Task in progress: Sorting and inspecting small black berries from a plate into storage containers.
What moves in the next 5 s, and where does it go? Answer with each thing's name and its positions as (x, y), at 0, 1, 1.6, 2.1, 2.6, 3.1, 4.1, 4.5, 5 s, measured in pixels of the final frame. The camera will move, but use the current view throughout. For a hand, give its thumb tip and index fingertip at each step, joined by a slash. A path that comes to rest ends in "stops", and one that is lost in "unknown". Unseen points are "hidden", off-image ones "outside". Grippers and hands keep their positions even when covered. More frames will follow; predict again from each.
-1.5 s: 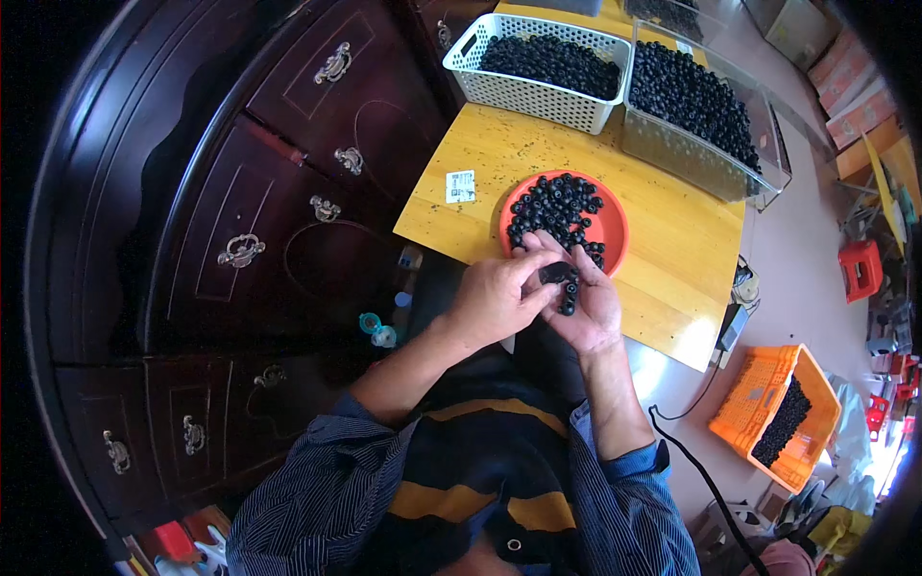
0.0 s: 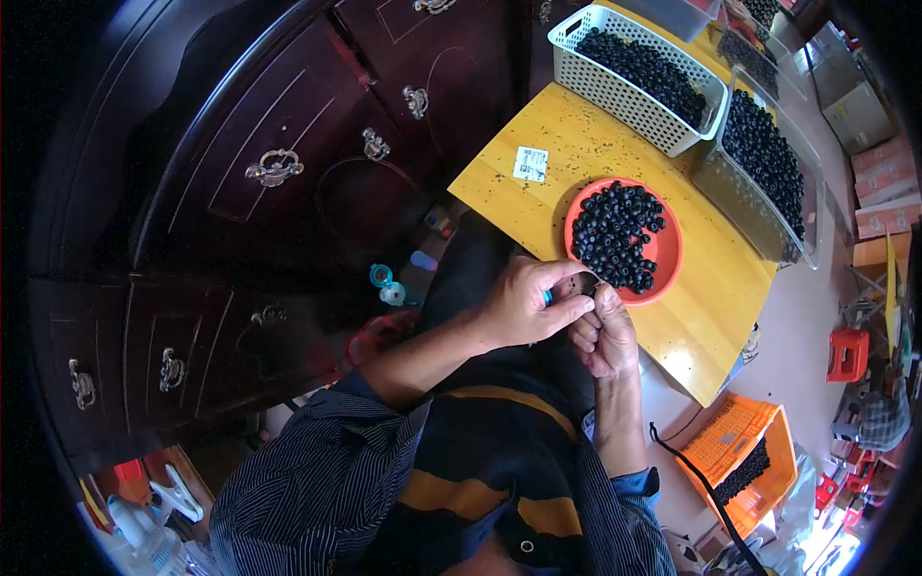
small knife with teal handle: (565, 288) (583, 295) (586, 294) (592, 288) (600, 294) (602, 292) (599, 289) stops
left hand: (581, 299)/(593, 282) (596, 322)/(575, 291) (592, 315)/(579, 285) (606, 319)/(583, 286) (610, 324)/(592, 286) (609, 318)/(583, 285) (604, 306)/(584, 280) (606, 307)/(586, 279) (611, 301)/(588, 277)

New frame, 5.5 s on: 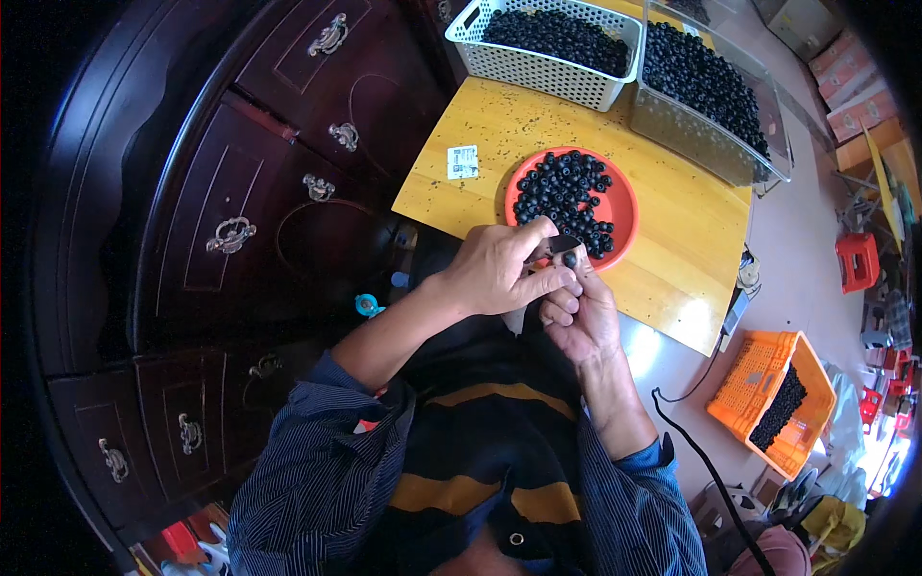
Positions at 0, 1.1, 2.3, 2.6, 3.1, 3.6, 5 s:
small knife with teal handle: (550, 246) (551, 222) (529, 268) (516, 266) (511, 269) (509, 256) (523, 260)
left hand: (571, 275)/(548, 245) (562, 255)/(557, 217) (547, 280)/(555, 255) (555, 285)/(562, 270) (557, 273)/(567, 269) (549, 256)/(548, 258) (548, 278)/(547, 252)
right hand: (586, 248)/(568, 260) (596, 237)/(572, 226) (572, 261)/(555, 270) (573, 269)/(547, 266) (571, 266)/(537, 252) (577, 266)/(558, 262) (573, 257)/(559, 268)

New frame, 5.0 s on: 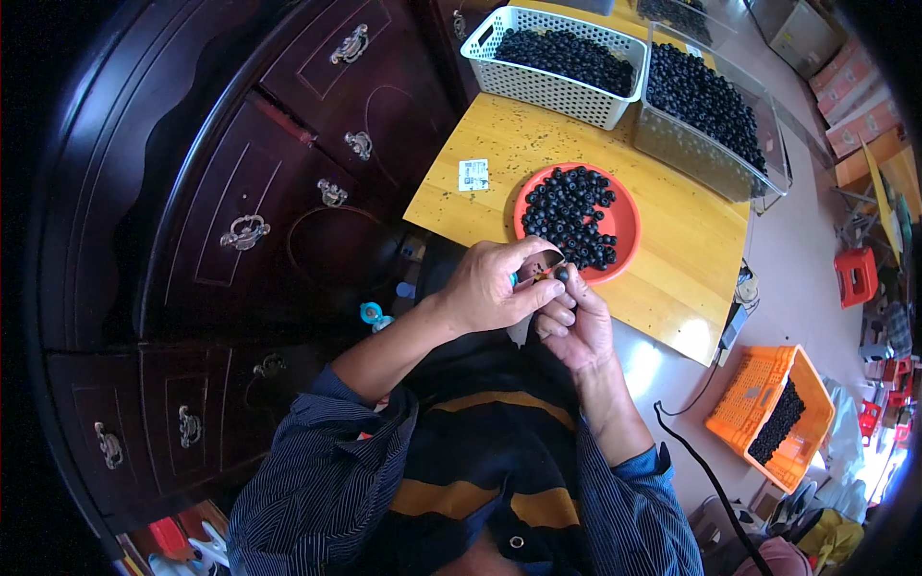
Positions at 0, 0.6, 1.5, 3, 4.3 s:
small knife with teal handle: (530, 268) (497, 147) (552, 287) (533, 285) (552, 299)
black berry: hidden hidden hidden (563, 277) (561, 307)
left hand: (554, 285)/(554, 260) (502, 171)/(486, 166) (550, 301)/(556, 278) (555, 286)/(558, 269) (566, 318)/(548, 289)
right hand: (577, 266)/(564, 276) (596, 263)/(570, 254) (570, 270)/(543, 258) (579, 272)/(560, 275) (575, 302)/(558, 295)

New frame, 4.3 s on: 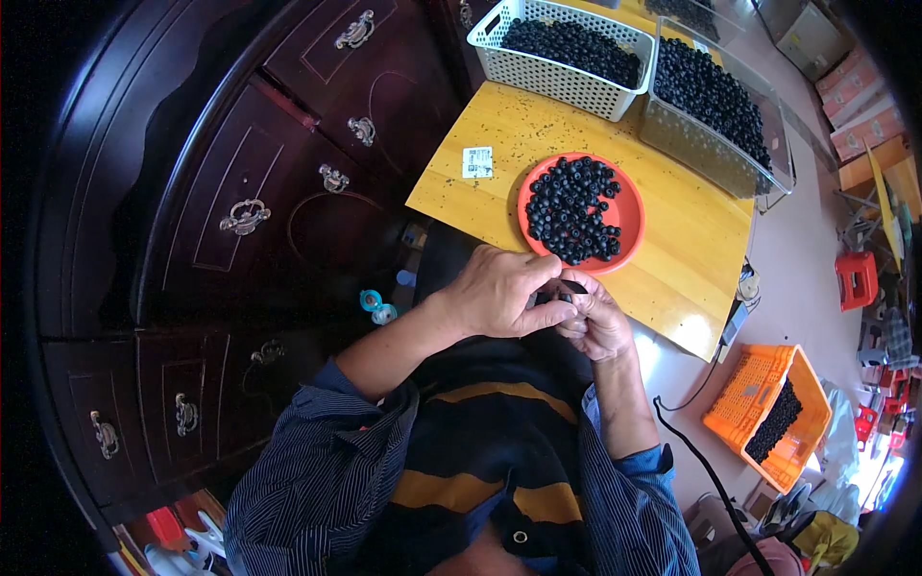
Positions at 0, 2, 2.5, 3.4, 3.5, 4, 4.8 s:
small knife with teal handle: (556, 288) (531, 115) (558, 292) (516, 264) (513, 261) (546, 269) (547, 263)
left hand: (570, 308)/(552, 278) (554, 150)/(539, 116) (557, 301)/(553, 284) (552, 286)/(550, 278) (549, 281)/(546, 277) (556, 297)/(550, 257) (556, 289)/(550, 258)
right hand: (579, 292)/(562, 284) (605, 259)/(570, 251) (585, 261)/(543, 251) (572, 270)/(547, 272) (570, 269)/(544, 272) (570, 270)/(552, 273) (569, 268)/(554, 276)

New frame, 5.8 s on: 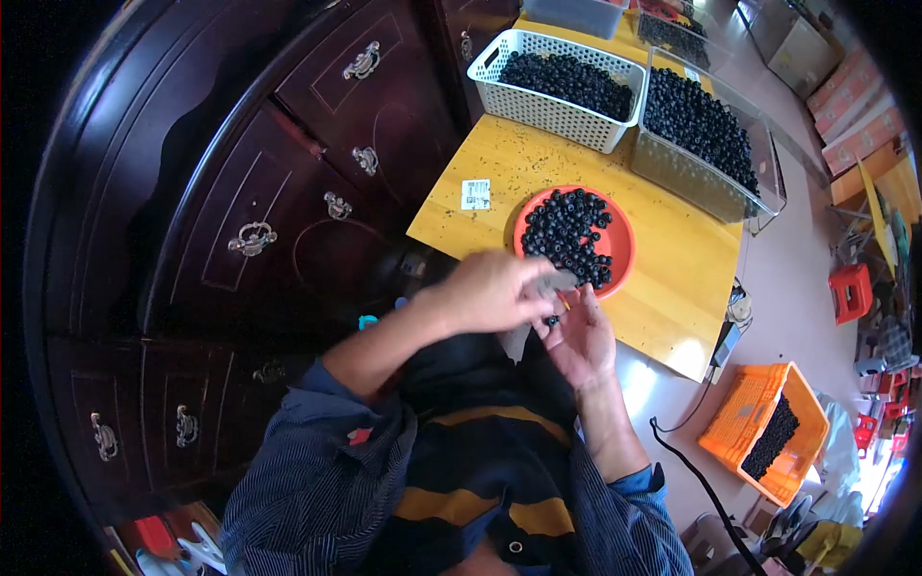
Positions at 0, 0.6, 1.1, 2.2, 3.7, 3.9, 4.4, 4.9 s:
small knife with teal handle: (545, 284) (531, 290) (525, 299) (515, 294) (521, 299) (525, 297) (528, 302) (490, 220)
black berry: (550, 320) (547, 310) (544, 301) (553, 315) (539, 307) (543, 307) hidden hidden
left hand: (548, 304)/(547, 276) (539, 306)/(543, 282) (540, 312)/(548, 288) (544, 318)/(538, 296) (541, 322)/(528, 294) (545, 323)/(533, 293) (537, 319)/(526, 298) (487, 243)/(469, 228)
right hand: (590, 286)/(553, 276) (568, 290)/(538, 283) (557, 299)/(539, 288) (573, 311)/(547, 314) (552, 301)/(536, 301) (559, 300)/(540, 299) (546, 300)/(531, 304) (576, 254)/(586, 238)

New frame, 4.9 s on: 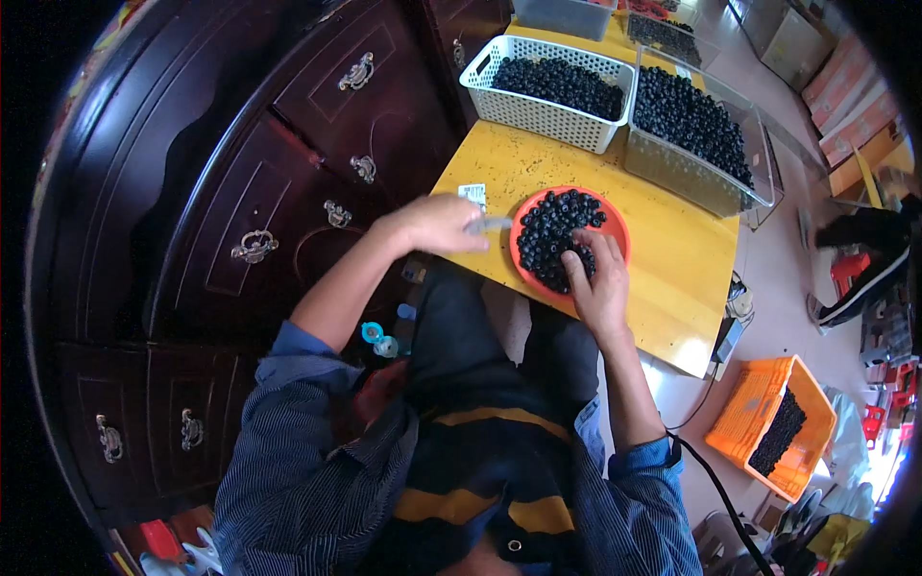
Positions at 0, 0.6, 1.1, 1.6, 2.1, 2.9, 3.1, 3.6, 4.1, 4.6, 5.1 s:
small knife with teal handle: (484, 225) (510, 175) (533, 206) (519, 209) (505, 213) (485, 240) (483, 245) (477, 252) (472, 266) (461, 278) (458, 285)
left hand: (482, 247)/(464, 234) (512, 180)/(503, 172) (525, 208)/(519, 202) (539, 222)/(533, 212) (512, 225)/(500, 222) (495, 249)/(488, 258) (494, 252)/(485, 264) (487, 260)/(479, 271) (481, 273)/(477, 283) (469, 286)/(470, 295) (466, 295)/(466, 304)
right hand: (569, 254)/(578, 238) (556, 228)/(571, 198) (556, 224)/(577, 195) (550, 225)/(576, 196) (552, 218)/(577, 195) (548, 218)/(566, 209) (546, 216)/(561, 211) (547, 225)/(558, 218) (556, 222)/(563, 221) (594, 204)/(579, 197) (576, 207)/(560, 207)

